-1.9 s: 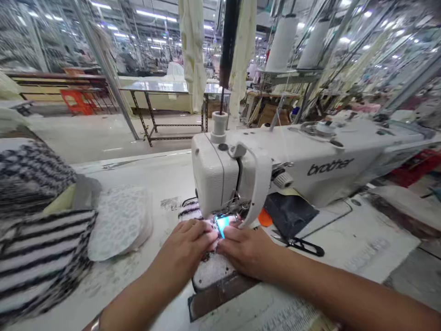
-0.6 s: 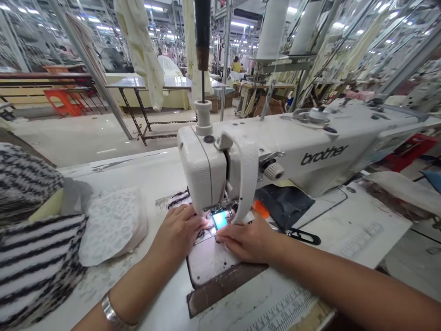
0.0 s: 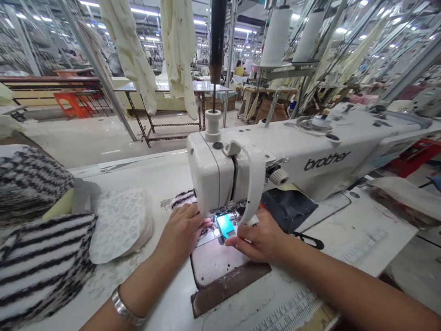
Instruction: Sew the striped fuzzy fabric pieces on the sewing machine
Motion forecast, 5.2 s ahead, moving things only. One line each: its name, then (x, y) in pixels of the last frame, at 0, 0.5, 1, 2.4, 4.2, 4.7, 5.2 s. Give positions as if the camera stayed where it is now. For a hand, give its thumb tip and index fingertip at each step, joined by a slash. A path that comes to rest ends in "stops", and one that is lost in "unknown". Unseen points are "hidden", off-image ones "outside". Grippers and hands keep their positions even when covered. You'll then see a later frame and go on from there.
black-and-white striped fuzzy piece: (187, 201) (190, 219) outside hidden hidden outside outside
left hand: (206, 218)/(205, 227) (215, 250)/(213, 243) outside/(175, 290) unknown
right hand: (229, 238)/(244, 240) (227, 278)/(230, 258) outside/(222, 258) unknown

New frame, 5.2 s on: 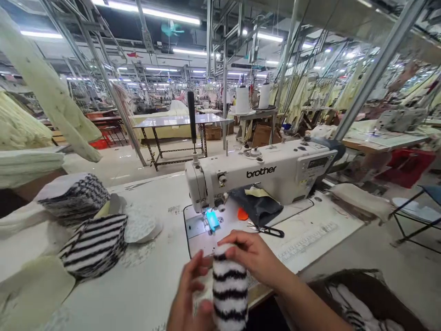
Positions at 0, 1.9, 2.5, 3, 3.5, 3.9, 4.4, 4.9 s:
left hand: (218, 288)/(209, 263) (159, 250)/(161, 235) (208, 247)/(208, 242) (211, 232)/(209, 239) (211, 227)/(209, 234) (211, 226)/(209, 231) stops

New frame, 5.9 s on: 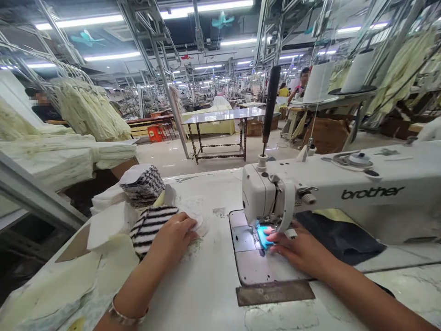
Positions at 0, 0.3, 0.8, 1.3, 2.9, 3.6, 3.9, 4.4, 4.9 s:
black-and-white striped fuzzy piece: (150, 225) (150, 225) (150, 225) (150, 225) (159, 220) (253, 294) stops
pale patterned lining piece: (193, 213) (185, 206) (139, 185) (123, 262) hidden hidden hidden hidden hidden
left hand: (193, 230)/(197, 226) (187, 206)/(188, 211) (112, 205)/(125, 205) (108, 261)/(126, 254) (154, 203)/(156, 203) (250, 257)/(250, 254) (245, 254)/(247, 256) (243, 252)/(245, 256) (243, 254)/(243, 258)
right hand: (273, 245)/(268, 242) (280, 260)/(273, 260) (282, 269)/(277, 267) (275, 271)/(273, 267) outside (291, 327)/(268, 318) (280, 324)/(273, 329) (285, 318)/(278, 322) (284, 325)/(278, 325)

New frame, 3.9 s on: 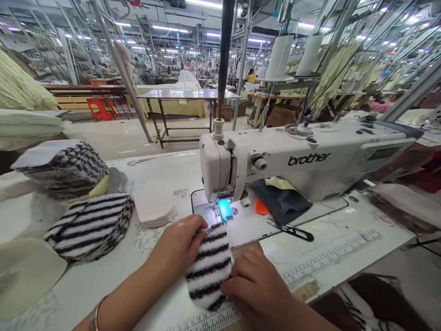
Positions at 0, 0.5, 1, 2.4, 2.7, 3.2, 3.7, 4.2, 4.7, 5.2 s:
black-and-white striped fuzzy piece: (209, 267) (211, 264) (211, 264) (215, 260) (217, 264) (214, 248) (214, 244) (215, 232) (215, 230) (212, 227)
left hand: (202, 231)/(206, 232) (202, 229)/(204, 232) (202, 230)/(202, 235) (206, 228)/(207, 233) (217, 240)/(221, 232) (216, 226)/(221, 219) (217, 224)/(222, 218) (224, 240)/(228, 240) (224, 243)/(229, 242) (218, 222)/(223, 223)
right hand: (231, 285)/(225, 292) (236, 278)/(230, 284) (235, 284)/(230, 286) (241, 279)/(236, 283) (244, 279)/(235, 283) (237, 258)/(230, 262) (233, 256)/(230, 262) (236, 260)/(236, 266) (237, 261)/(234, 265) (227, 238)/(228, 239)

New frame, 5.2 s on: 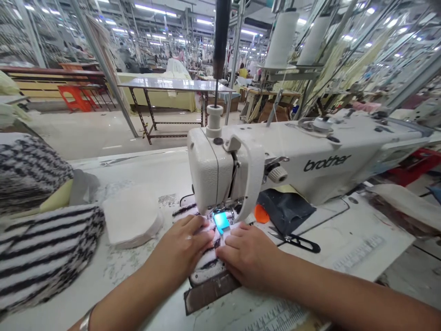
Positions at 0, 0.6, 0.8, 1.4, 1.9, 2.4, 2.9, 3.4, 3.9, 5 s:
black-and-white striped fuzzy piece: (205, 244) (204, 242) (203, 235) (203, 240) (205, 235) (204, 239) (201, 236) (207, 236) stops
left hand: (213, 239)/(219, 239) (210, 236)/(213, 234) (209, 236)/(211, 240) (213, 230)/(212, 235) (205, 224)/(203, 230) (200, 229)/(200, 235) (192, 231)/(193, 234) (209, 232)/(214, 231) (199, 236)/(207, 235) (209, 243)/(220, 241)
right hand: (224, 257)/(225, 257) (224, 247)/(223, 247) (224, 245)/(220, 245) (228, 244)/(222, 243) (226, 249)/(222, 249) (217, 251)/(224, 252) (218, 248)/(223, 254) (218, 254)/(225, 258) stops

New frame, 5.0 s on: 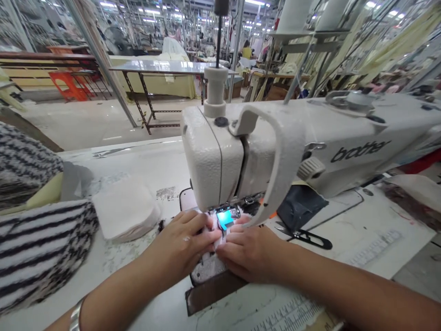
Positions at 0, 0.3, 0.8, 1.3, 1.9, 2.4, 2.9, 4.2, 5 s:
black-and-white striped fuzzy piece: (210, 234) (212, 234) (208, 231) (208, 230) (208, 228) (207, 225) (208, 226) (200, 242) (208, 242)
left hand: (210, 243)/(222, 239) (213, 236)/(218, 239) (208, 233)/(213, 238) (208, 232)/(212, 233) (209, 233)/(213, 238) (208, 229)/(208, 234) (209, 232)/(214, 233) (202, 264)/(208, 270) (210, 264)/(220, 267)
right hand: (223, 256)/(226, 258) (224, 249)/(228, 254) (223, 245)/(224, 248) (222, 239)/(217, 237) (226, 239)/(226, 241) (228, 237)/(223, 237) (234, 230)/(230, 233) (223, 273)/(227, 273) (226, 272)/(225, 250)

